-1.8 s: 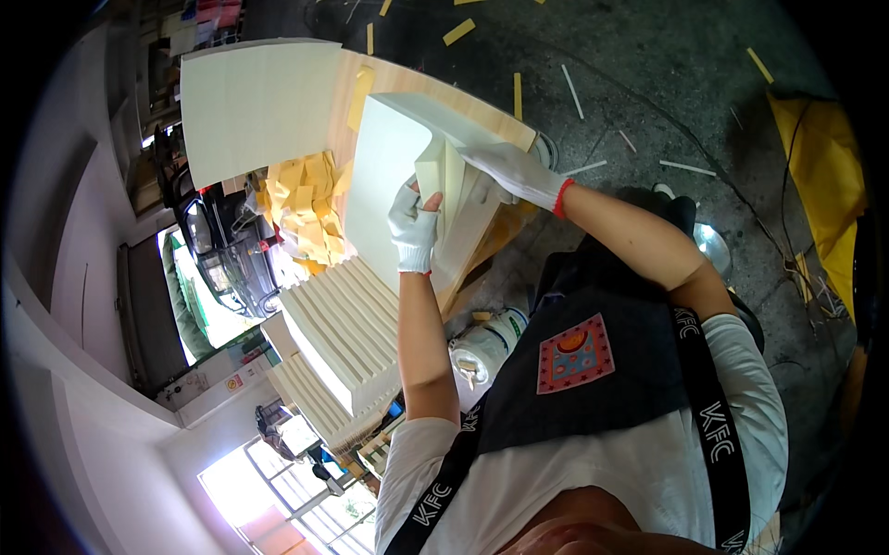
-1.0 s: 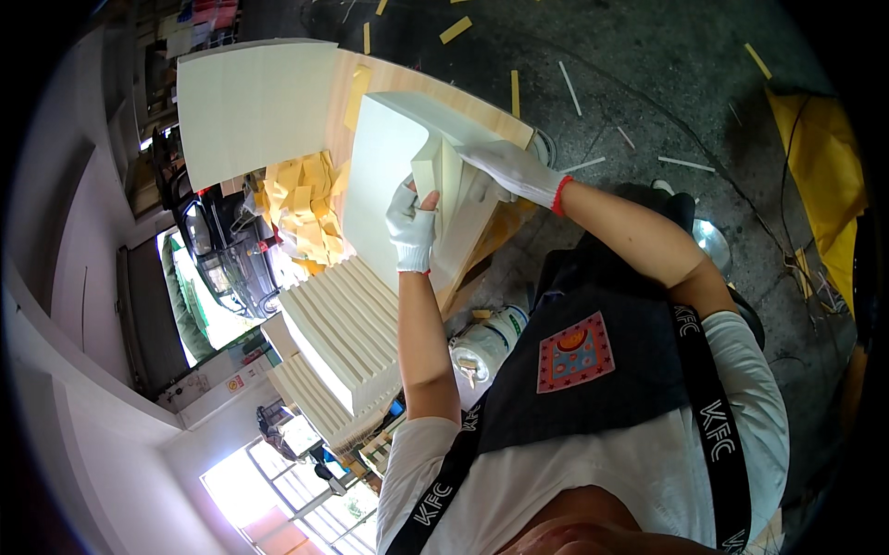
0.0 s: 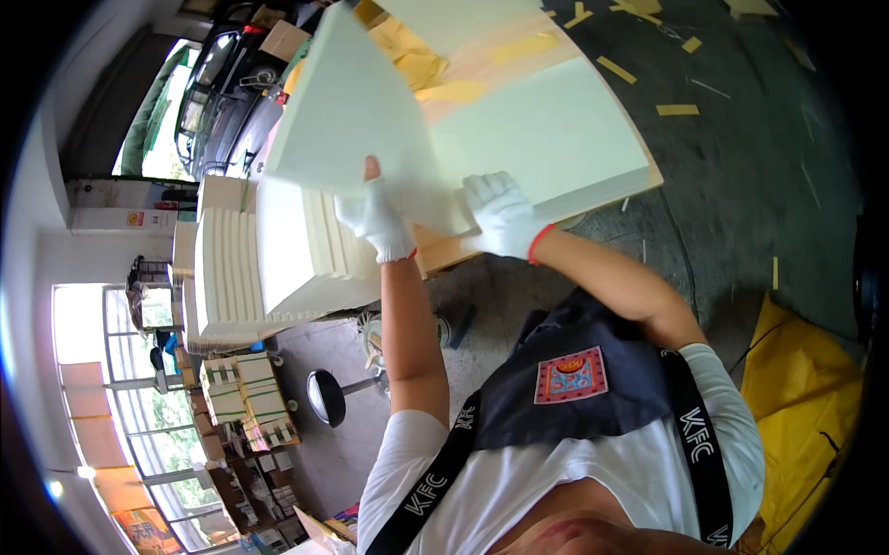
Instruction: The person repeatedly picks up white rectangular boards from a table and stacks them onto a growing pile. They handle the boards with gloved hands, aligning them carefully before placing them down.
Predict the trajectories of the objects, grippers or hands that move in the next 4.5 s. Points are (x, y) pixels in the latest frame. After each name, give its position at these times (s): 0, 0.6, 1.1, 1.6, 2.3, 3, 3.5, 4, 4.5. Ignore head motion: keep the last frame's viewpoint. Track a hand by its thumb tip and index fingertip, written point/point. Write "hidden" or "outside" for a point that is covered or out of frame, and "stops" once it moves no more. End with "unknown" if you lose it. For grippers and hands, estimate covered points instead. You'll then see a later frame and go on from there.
white paper board bundle: (358, 125) (298, 145) (240, 154) (282, 124) (300, 212) (286, 229) (289, 228) (296, 220) (281, 218)
left hand: (372, 155)/(361, 152) (271, 179)/(273, 165) (200, 198)/(202, 184) (255, 215)/(217, 195) (282, 287)/(270, 271) (285, 300)/(272, 306) (283, 301)/(277, 302) (282, 312)/(272, 298) (533, 235)/(536, 196)
right hand: (469, 245)/(470, 194) (470, 243)/(466, 190) (411, 254)/(387, 208) (327, 152)/(309, 96) (313, 205)/(333, 162) (333, 268)/(307, 251) (343, 259)/(307, 250) (326, 273)/(305, 250) (533, 252)/(536, 236)

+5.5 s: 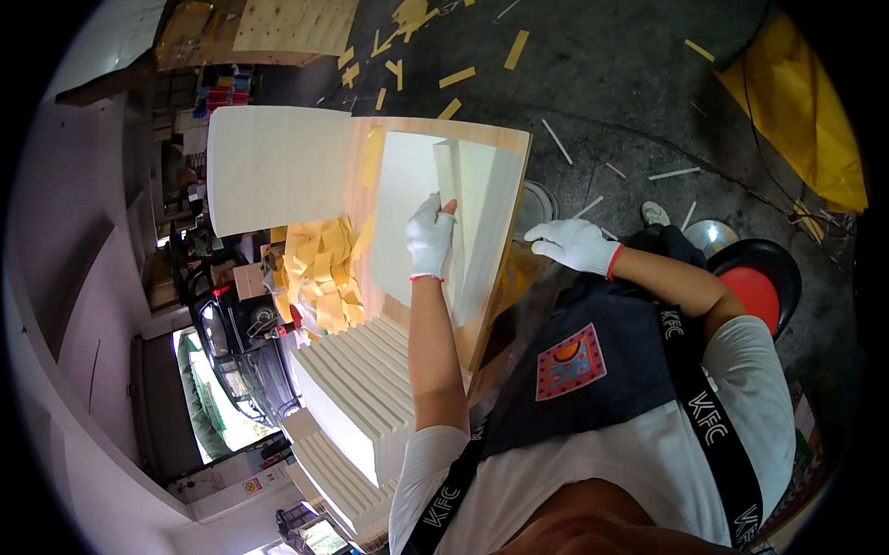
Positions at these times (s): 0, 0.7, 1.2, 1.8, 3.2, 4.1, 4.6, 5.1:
white paper board bundle: (417, 208) (414, 211) (418, 219) (320, 307) (291, 428) (338, 438) stops
left hand: (452, 203)/(442, 197) (452, 200)/(444, 207) (468, 206)/(446, 183) (357, 321)/(346, 318) (309, 457)/(280, 476) (381, 476)/(380, 472) (381, 479)/(369, 472) (384, 477)/(371, 471)
right hand: (538, 246)/(531, 237) (539, 249)/(534, 242) (475, 188)/(461, 181) (461, 330)/(431, 293) (271, 395)/(251, 357) (382, 437)/(356, 424) (376, 445)/(359, 431) (379, 439)/(360, 436)

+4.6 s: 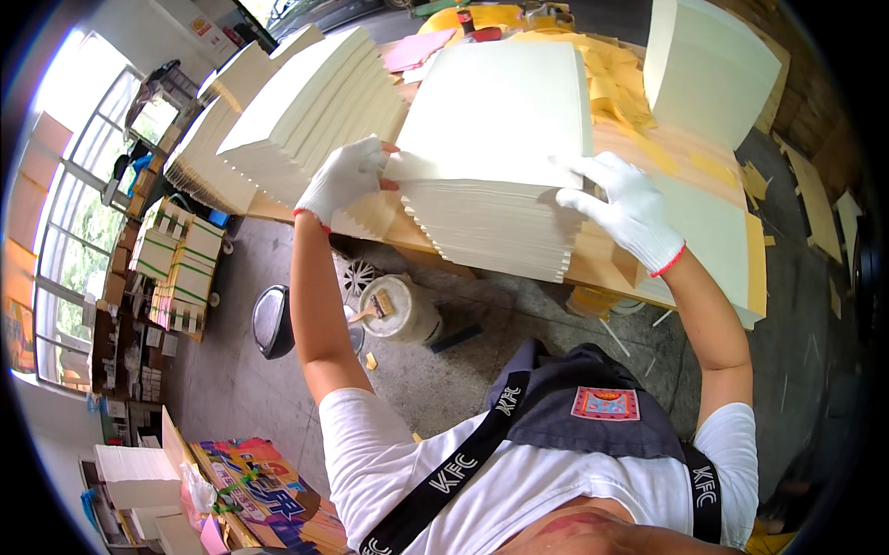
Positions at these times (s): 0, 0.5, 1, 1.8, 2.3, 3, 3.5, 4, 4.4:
white paper board bundle: (496, 111) (500, 113) (507, 110) (502, 113) (504, 110) (518, 113) (517, 117) (524, 119) (528, 117)
left hand: (391, 178)/(397, 156) (389, 181)/(398, 158) (393, 186)/(396, 152) (411, 124)/(394, 116) (375, 174)/(385, 163) (408, 146)/(401, 109) (514, 51)/(497, 39) (519, 50)/(504, 43) (524, 51)/(513, 31)
right hand: (565, 199)/(565, 164) (572, 203)/(566, 168) (573, 205)/(567, 170) (558, 207)/(593, 158) (566, 200)/(584, 177) (560, 203)/(598, 173) (558, 205)/(590, 189) (563, 205)/(581, 181) (562, 204)/(579, 177)

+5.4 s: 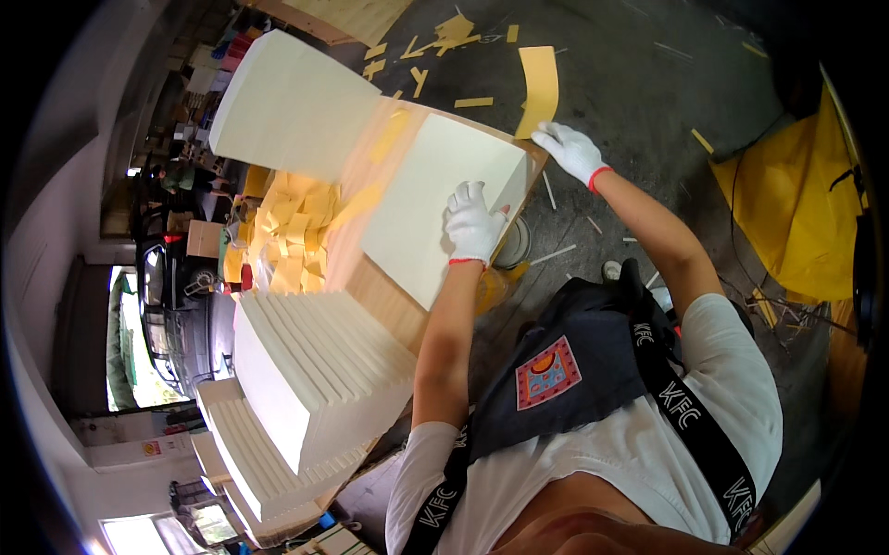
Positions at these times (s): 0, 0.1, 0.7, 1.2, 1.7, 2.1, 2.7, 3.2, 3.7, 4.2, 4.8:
white paper board bundle: (438, 205) (438, 205) (423, 195) (422, 195) (418, 196) (420, 197) (418, 197) (431, 200) (347, 212) (303, 296) (222, 304)
yellow paper strip: (539, 92) (556, 94) hidden hidden (554, 162) (554, 162) (554, 162) (554, 162) hidden hidden hidden
left hand: (500, 209)/(479, 186) (499, 204)/(480, 181) (464, 197)/(451, 189) (464, 196)/(453, 188) (466, 194)/(450, 190) (467, 193)/(457, 191) (466, 193)/(453, 188) (485, 206)/(467, 179) (371, 235)/(360, 233) (321, 322)/(312, 319) (248, 321)/(242, 317)
right hand: (538, 136)/(547, 126) (549, 148)/(556, 140) (552, 195)/(547, 188) (534, 203)/(528, 199) (524, 207)/(518, 205) (523, 209)/(516, 209) (524, 211)/(517, 213) (493, 185)/(484, 174) (441, 285)/(424, 246) (442, 320)/(417, 279) (420, 316)/(401, 267)

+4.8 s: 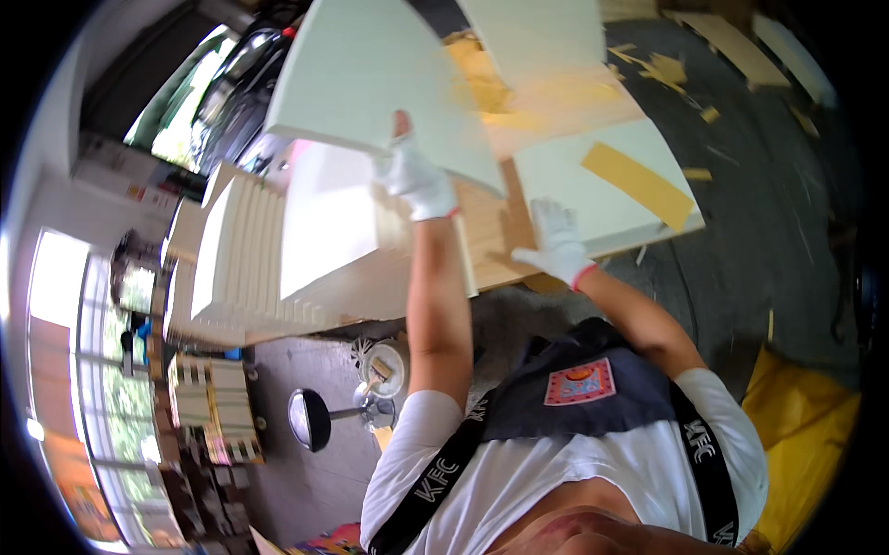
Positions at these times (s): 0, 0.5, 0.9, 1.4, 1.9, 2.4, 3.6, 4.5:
white paper board bundle: (375, 83) (478, 26) (306, 170) (338, 197) (325, 204) (329, 203) (335, 187) (335, 187)
yellow paper strip: (638, 185) (638, 185) (638, 185) (638, 185) (638, 185) (638, 185) (637, 191) (521, 122)
left hand: (400, 115)/(390, 109) (531, 82)/(427, 11) (234, 246)/(219, 224) (299, 269)/(291, 258) (287, 280)/(296, 275) (288, 279)/(295, 277) (618, 248)/(619, 223) (534, 109)/(530, 102)
right hand: (521, 249)/(542, 197) (568, 100)/(571, 47) (353, 113)/(357, 77) (377, 171)/(418, 148) (397, 242)/(372, 220) (403, 241)/(371, 223) (700, 229)/(699, 197) (718, 263)/(715, 252)

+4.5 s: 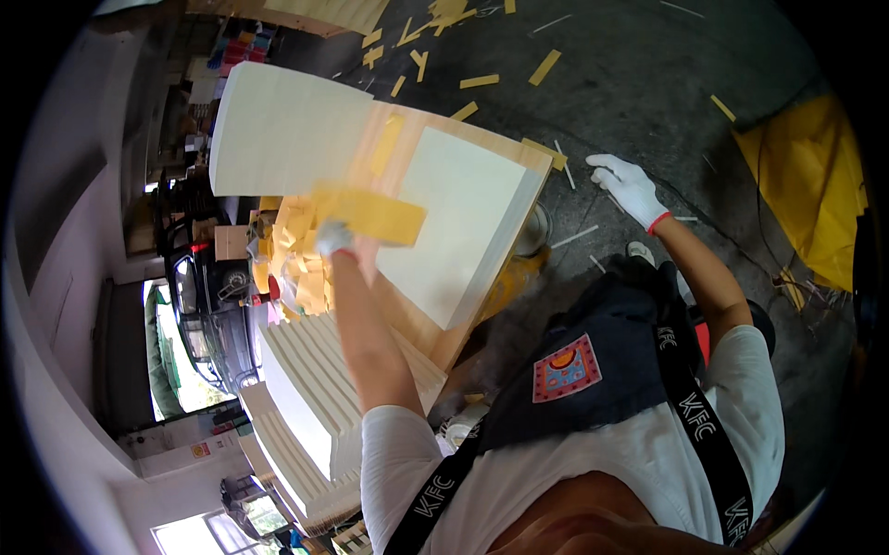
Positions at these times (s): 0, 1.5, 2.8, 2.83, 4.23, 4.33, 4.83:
white paper board bundle: (451, 222) (429, 212) (329, 284) (329, 297) (262, 392) (268, 410) (298, 398)
left hand: (354, 217)/(349, 211) (475, 208)/(457, 203) (360, 315)/(348, 316) (357, 328)/(346, 328) (271, 448)/(240, 460) (277, 465)/(261, 460) (317, 455)/(311, 448)
right hand: (600, 171)/(591, 161) (578, 215)/(567, 205) (455, 329)/(430, 285) (455, 332)/(429, 289) (251, 356)/(231, 322) (245, 384)/(227, 363) (286, 391)/(283, 351)

